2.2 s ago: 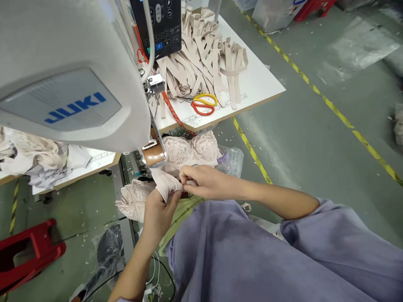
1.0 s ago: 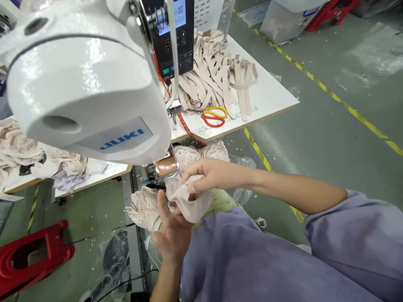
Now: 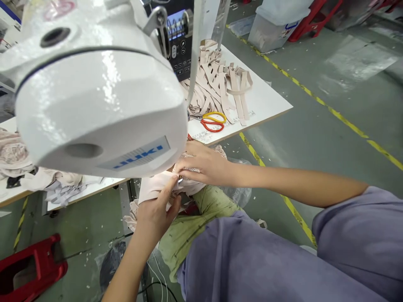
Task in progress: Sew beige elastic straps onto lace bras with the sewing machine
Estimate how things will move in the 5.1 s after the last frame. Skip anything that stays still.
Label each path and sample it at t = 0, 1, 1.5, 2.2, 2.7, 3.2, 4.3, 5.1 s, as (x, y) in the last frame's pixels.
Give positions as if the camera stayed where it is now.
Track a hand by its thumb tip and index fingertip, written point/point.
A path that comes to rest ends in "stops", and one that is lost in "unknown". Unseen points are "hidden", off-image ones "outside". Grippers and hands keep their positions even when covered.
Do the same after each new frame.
beige lace bra: (183, 184) (187, 176) (193, 179) (192, 174) (191, 173) (195, 171) (195, 179) (193, 182)
red and yellow scissors: (210, 121) (210, 121) (210, 121) (210, 121) (210, 121) (210, 121) (210, 121) (209, 130)
left hand: (175, 197)/(175, 178) (176, 195)/(177, 175) (177, 188)/(168, 170) (177, 188)/(167, 173) (177, 189)/(164, 172) (215, 214)/(191, 193) (182, 205)/(188, 214) (171, 202)/(175, 206)
right hand: (181, 172)/(176, 172) (182, 158)/(174, 148) unknown

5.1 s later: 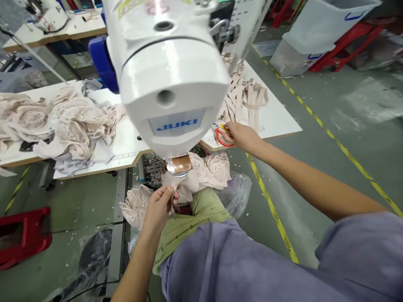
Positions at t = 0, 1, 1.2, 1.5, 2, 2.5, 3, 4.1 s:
beige lace bra: (198, 174) (191, 178) (192, 177) (192, 178) (191, 177) (190, 182) (199, 185) (196, 168)
red and yellow scissors: (221, 133) (207, 203) (201, 202) (198, 199) (226, 145) (234, 124) stops
left hand: (176, 186)/(177, 192) (169, 187)/(170, 198) (170, 187)/(172, 196) (168, 188)/(171, 197) (167, 186)/(172, 193) (182, 201)/(181, 192) (211, 251)/(181, 187) (189, 184)/(181, 163)
right hand: (226, 137)/(225, 133) (209, 209)/(204, 195) (201, 208)/(195, 193) (197, 202)/(191, 192) (226, 150)/(226, 143) (201, 173)/(203, 175) (201, 177)/(197, 183) (184, 140)/(184, 143)

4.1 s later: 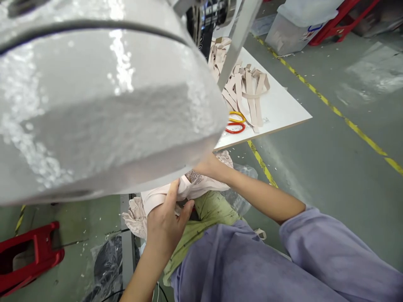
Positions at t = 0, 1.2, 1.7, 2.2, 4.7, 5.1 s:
beige lace bra: (194, 185) (187, 175) (184, 174) (196, 176) (201, 179) (196, 184)
beige lace bra: (135, 217) (135, 217) (135, 217) (135, 217) (135, 217) (147, 223)
left hand: (188, 203)/(177, 179) (188, 203)/(167, 179) (191, 202)/(167, 177) (234, 238)/(208, 203) (195, 202)/(194, 183) (134, 231)/(129, 232)
right hand: (176, 153)/(177, 156) (199, 177)/(205, 175) (199, 182)/(208, 176) (214, 191)/(213, 196) (224, 172)/(223, 158) (193, 179)/(194, 167)

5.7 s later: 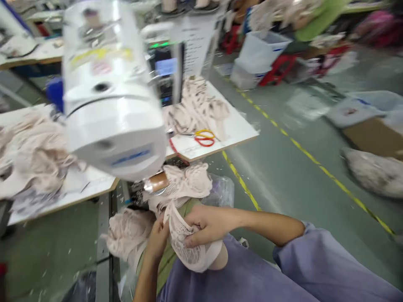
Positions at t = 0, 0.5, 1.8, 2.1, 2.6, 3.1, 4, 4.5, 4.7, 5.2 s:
beige lace bra: (192, 239) (206, 215) (177, 216) (180, 212) (182, 207) (180, 207) (178, 204) stops
beige elastic strap: hidden (221, 122) (166, 180) hidden hidden hidden hidden (162, 172) (159, 172) (158, 174)
left hand: (173, 217)/(175, 211) (199, 195)/(198, 204) (158, 192)/(159, 181) (164, 191)/(169, 183) (168, 190)/(173, 182) (161, 184)/(166, 176) (162, 182)/(164, 180) (163, 184)/(165, 181) (159, 187)/(163, 183) (161, 186)/(163, 184)
right hand: (190, 250)/(191, 245) (221, 130)/(222, 130) (160, 159)/(158, 160) (158, 160)/(155, 158) (160, 158)/(156, 159) (159, 160)/(154, 158) (160, 159)/(162, 160) (161, 159)/(163, 158) (160, 157)/(159, 156) (159, 157)/(157, 156)

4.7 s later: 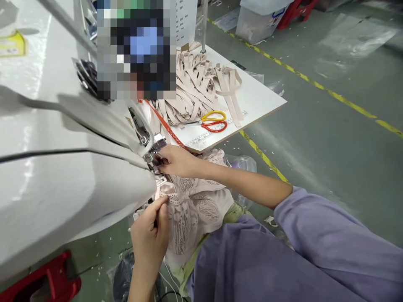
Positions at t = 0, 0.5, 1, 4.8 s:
beige elastic strap: (159, 187) (158, 189) (159, 192) (248, 165)
left hand: (161, 207)/(166, 199) (163, 206)/(167, 199) (159, 208)/(149, 199) (154, 223)/(155, 221)
right hand: (157, 168)/(155, 167) (156, 167)/(154, 167) (160, 165)/(158, 166) (257, 121)/(268, 135)

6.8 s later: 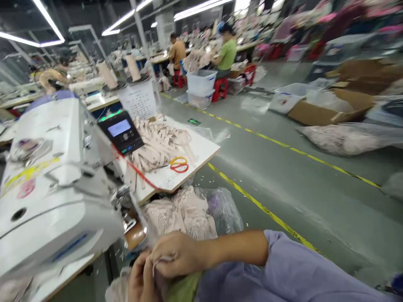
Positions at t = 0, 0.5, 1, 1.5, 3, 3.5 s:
beige lace bra: (179, 222) (163, 231) (162, 240) (160, 234) stops
beige elastic strap: hidden (152, 263) (155, 253) (156, 253) hidden hidden
left hand: (148, 254)/(153, 252) (146, 267)/(151, 263) (148, 271)/(150, 266) (148, 263)/(150, 254) (126, 255)/(135, 242) (132, 248)/(132, 236)
right hand: (158, 268)/(156, 268) (155, 265)/(153, 270) (156, 253)/(156, 260) (157, 258)/(155, 263) (146, 238)/(140, 225) (141, 223)/(131, 223)

